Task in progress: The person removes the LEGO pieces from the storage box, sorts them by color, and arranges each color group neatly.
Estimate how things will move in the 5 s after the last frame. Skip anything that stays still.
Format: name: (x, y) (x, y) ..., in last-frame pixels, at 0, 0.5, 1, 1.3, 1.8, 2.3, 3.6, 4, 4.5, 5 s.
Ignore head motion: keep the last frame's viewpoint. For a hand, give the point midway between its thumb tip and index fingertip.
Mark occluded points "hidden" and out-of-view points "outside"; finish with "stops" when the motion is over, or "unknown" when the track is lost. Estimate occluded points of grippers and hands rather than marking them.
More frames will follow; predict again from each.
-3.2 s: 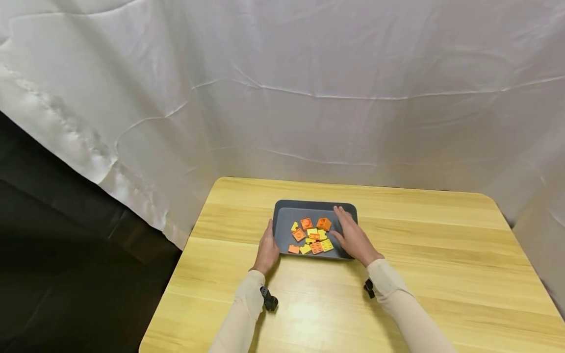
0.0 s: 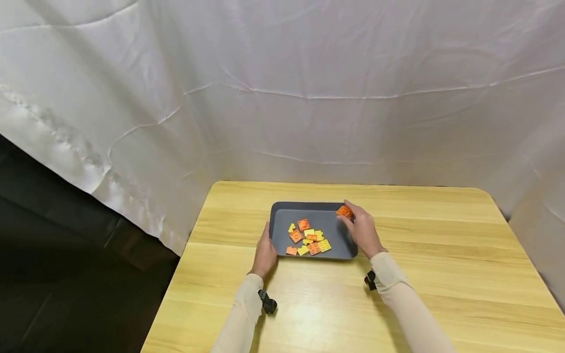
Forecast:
orange square LEGO brick: (344, 212) (367, 214) (379, 219) (381, 220) (381, 221) stops
right hand: (343, 209) (365, 209) (378, 213) (380, 215) (381, 217) (381, 218) (377, 211) (364, 209) (343, 213) (323, 217)

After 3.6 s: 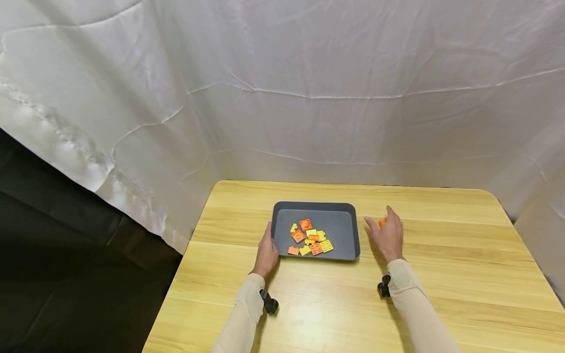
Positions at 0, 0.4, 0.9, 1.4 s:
right hand: (379, 212) (366, 210) (345, 214) (325, 217)

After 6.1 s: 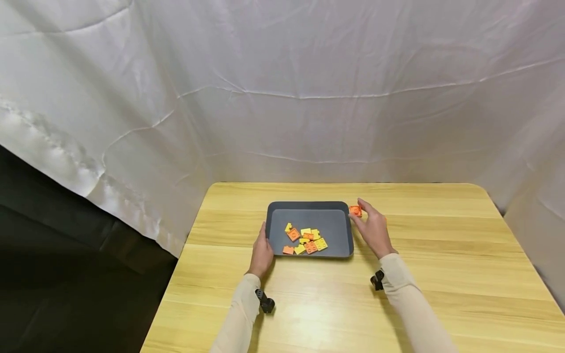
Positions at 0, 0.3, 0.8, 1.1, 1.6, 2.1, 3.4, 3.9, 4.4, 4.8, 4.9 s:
orange LEGO brick with round hole: (355, 211) (370, 213) (392, 219) (399, 222) (398, 224) (397, 227) stops
right hand: (355, 207) (370, 209) (394, 214) (400, 217) (399, 219) (398, 222) (397, 223) (398, 221) (393, 215) (380, 211) (374, 211)

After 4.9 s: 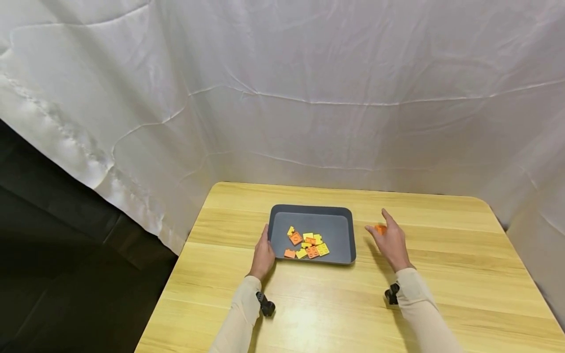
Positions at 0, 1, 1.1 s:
right hand: (376, 218) (330, 221) (326, 222)

